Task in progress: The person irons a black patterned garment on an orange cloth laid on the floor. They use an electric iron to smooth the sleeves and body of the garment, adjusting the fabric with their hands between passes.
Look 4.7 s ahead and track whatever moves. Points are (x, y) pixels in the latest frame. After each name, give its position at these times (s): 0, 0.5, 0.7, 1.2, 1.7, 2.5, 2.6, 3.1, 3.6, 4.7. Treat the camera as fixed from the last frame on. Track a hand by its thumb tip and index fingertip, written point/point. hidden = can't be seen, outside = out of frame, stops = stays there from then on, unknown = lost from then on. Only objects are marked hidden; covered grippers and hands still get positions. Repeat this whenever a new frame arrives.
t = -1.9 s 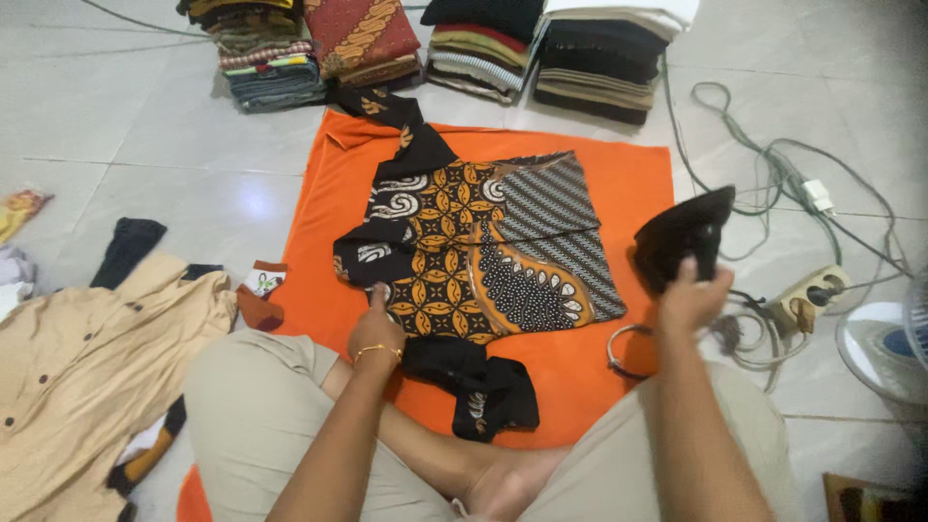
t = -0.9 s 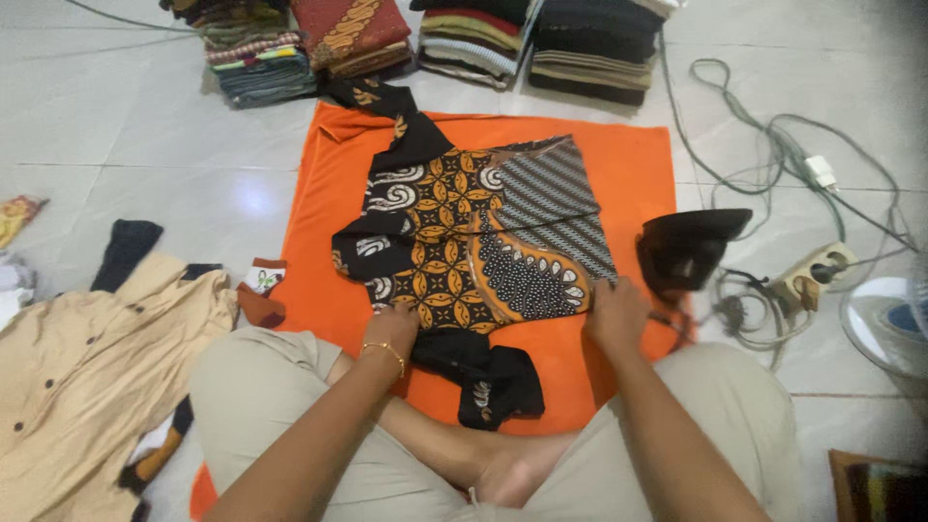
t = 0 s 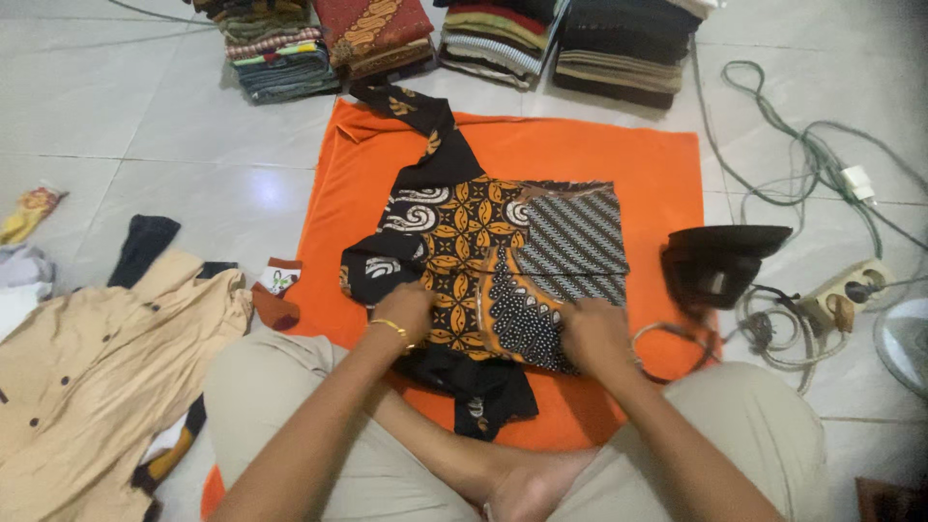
left hand: (420, 312)/(429, 302) (439, 282)/(443, 273) (441, 277)/(441, 273) (429, 269)/(426, 249) (430, 268)/(427, 251) (447, 270)/(445, 272) (447, 271)/(446, 273) (448, 271)/(446, 276) (449, 268)/(445, 276) (449, 274)/(433, 275)
right hand: (572, 325)/(571, 321) (464, 265)/(457, 258) (462, 254)/(460, 251) (461, 252)/(461, 249) (460, 259)/(455, 253) (454, 263)/(452, 254) (454, 262)/(452, 256) (456, 269)/(454, 264) (457, 269)/(454, 262) (457, 266)/(458, 268)

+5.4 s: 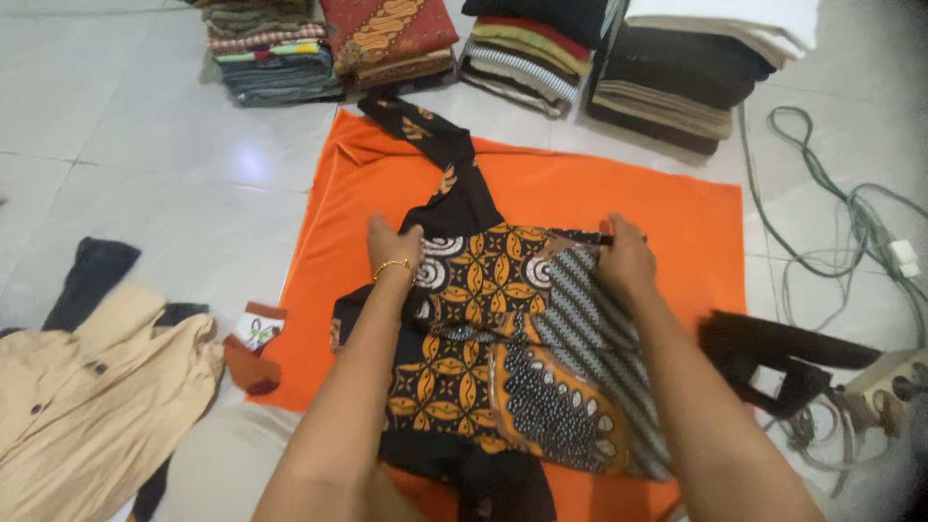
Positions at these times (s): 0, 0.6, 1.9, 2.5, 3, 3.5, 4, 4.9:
black and orange batik shirt: (500, 341) (517, 303) (518, 314) (573, 436) (556, 301) (536, 292) (540, 274) (568, 255)
left hand: (413, 229)/(387, 215) (497, 336)/(496, 284) (428, 369)/(430, 360) (352, 474)/(397, 382) (440, 221)/(442, 180) (410, 315)/(422, 305) (450, 298)/(443, 295) (401, 193)/(386, 157)
right hand: (607, 243)/(610, 227) (515, 305)/(520, 268) (657, 368)/(649, 365) (919, 415)/(888, 388) (719, 257)/(731, 234) (484, 414)/(466, 378) (550, 252)/(571, 196) (429, 255)/(421, 228)

